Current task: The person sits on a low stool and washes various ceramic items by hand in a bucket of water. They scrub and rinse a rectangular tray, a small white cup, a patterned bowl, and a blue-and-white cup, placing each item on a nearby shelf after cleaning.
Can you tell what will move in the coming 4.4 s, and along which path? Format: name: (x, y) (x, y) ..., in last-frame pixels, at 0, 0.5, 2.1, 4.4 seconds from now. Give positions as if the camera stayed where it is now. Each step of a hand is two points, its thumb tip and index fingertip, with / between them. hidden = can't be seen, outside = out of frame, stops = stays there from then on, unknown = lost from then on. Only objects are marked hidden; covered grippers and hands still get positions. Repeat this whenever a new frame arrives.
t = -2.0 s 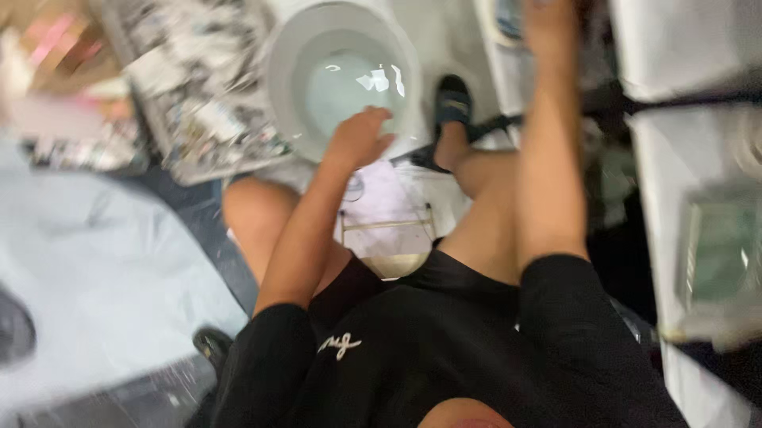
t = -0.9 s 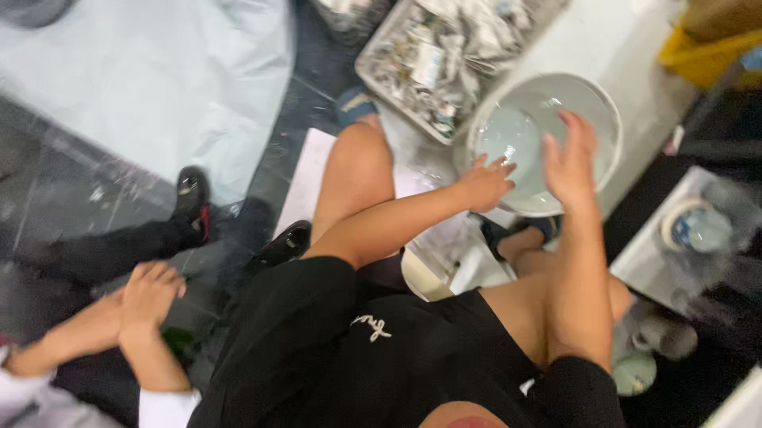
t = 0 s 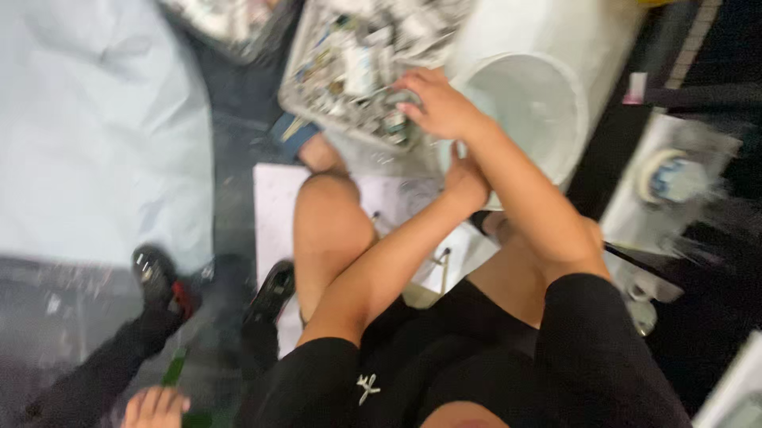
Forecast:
left hand: (489, 178)/(496, 147) (543, 179)/(557, 154) (571, 191)/(592, 175) (556, 186)/(578, 171)
right hand: (403, 107)/(397, 85) (653, 287)/(665, 271) (678, 270)/(701, 270) (653, 187)/(667, 185)

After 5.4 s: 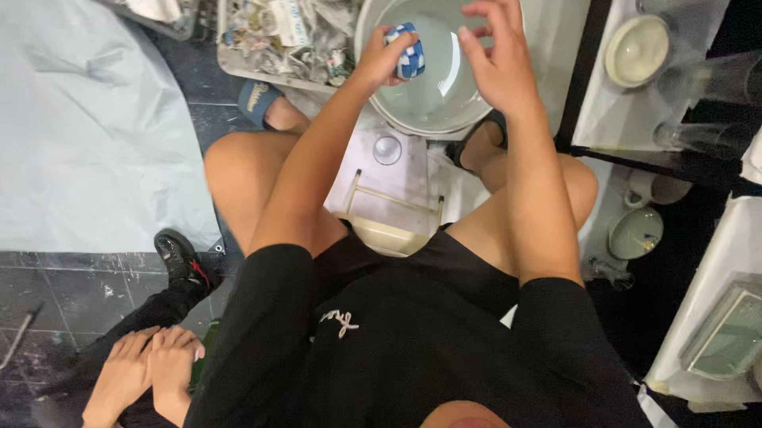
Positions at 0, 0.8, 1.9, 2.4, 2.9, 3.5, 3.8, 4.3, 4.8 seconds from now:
blue-and-white patterned cup: (406, 51) (417, 50) (437, 37) (425, 47) (431, 44) (434, 38) (443, 31) (448, 21) (432, 38)
left hand: (416, 35)/(400, 31) (408, 24)/(418, 43) (426, 38)/(407, 22) (403, 52)/(399, 32) (406, 54)/(407, 26) (405, 52)/(410, 19) (412, 59)/(426, 6) (420, 73)/(423, 64) (417, 78)/(423, 70)
right hand: (466, 32)/(472, 10) (463, 46)/(466, 18) (445, 47)/(445, 29) (432, 48)/(428, 32) (440, 50)/(434, 29) (444, 48)/(440, 22) (454, 49)/(456, 13) (462, 37)/(461, 1) (438, 50)/(443, 28)

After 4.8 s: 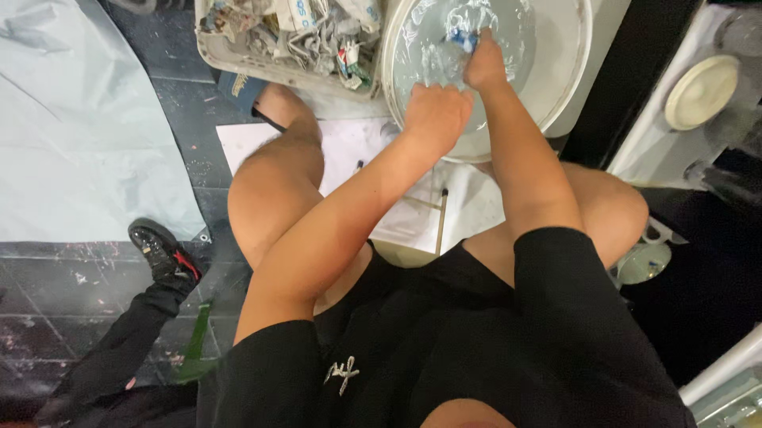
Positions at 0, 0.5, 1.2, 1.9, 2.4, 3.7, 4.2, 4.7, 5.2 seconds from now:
blue-and-white patterned cup: (463, 38) (456, 59) (466, 80) (453, 81) (453, 73) (493, 53) (468, 44) (443, 67) (432, 87)
left hand: (451, 112)/(458, 104) (443, 94)/(448, 78) (456, 121)/(485, 54) (436, 115)/(454, 52) (439, 106)/(452, 36) (457, 93)/(490, 33) (436, 98)/(450, 35) (430, 97)/(445, 31) (427, 105)/(447, 58)
right hand: (467, 53)/(478, 28) (464, 68)/(470, 39) (486, 68)/(454, 56) (465, 50)/(455, 42) (480, 19)/(462, 10) (486, 37)/(470, 36) (464, 57)/(489, 38) (438, 78)/(456, 54) (439, 87)/(432, 87)

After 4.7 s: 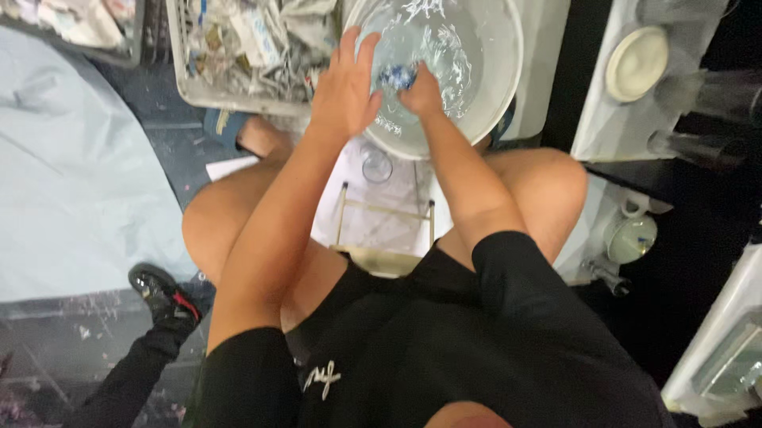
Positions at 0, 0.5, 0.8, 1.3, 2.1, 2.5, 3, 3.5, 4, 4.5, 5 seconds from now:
blue-and-white patterned cup: (399, 77) (383, 91) (401, 81) (418, 63) (415, 62) (412, 57) (411, 54) (408, 61) (404, 64) (400, 55) hidden
left hand: (374, 94)/(371, 31) (375, 103)/(384, 57) (388, 128)/(404, 43) (420, 98)/(415, 39) (412, 102)/(403, 28) (408, 96)/(397, 28) (410, 91)/(398, 18) (409, 93)/(397, 23) (405, 92)/(399, 31) (404, 84)/(384, 32) (410, 70)/(388, 39)
right hand: (396, 88)/(409, 65) (394, 93)/(389, 95) (420, 86)/(414, 93) (430, 60)/(421, 66) (418, 101)/(393, 62) (418, 102)/(390, 83) (429, 102)/(389, 70) (431, 71)/(424, 60) (440, 51)/(437, 50) (391, 51)/(397, 60) (381, 81)/(382, 78)

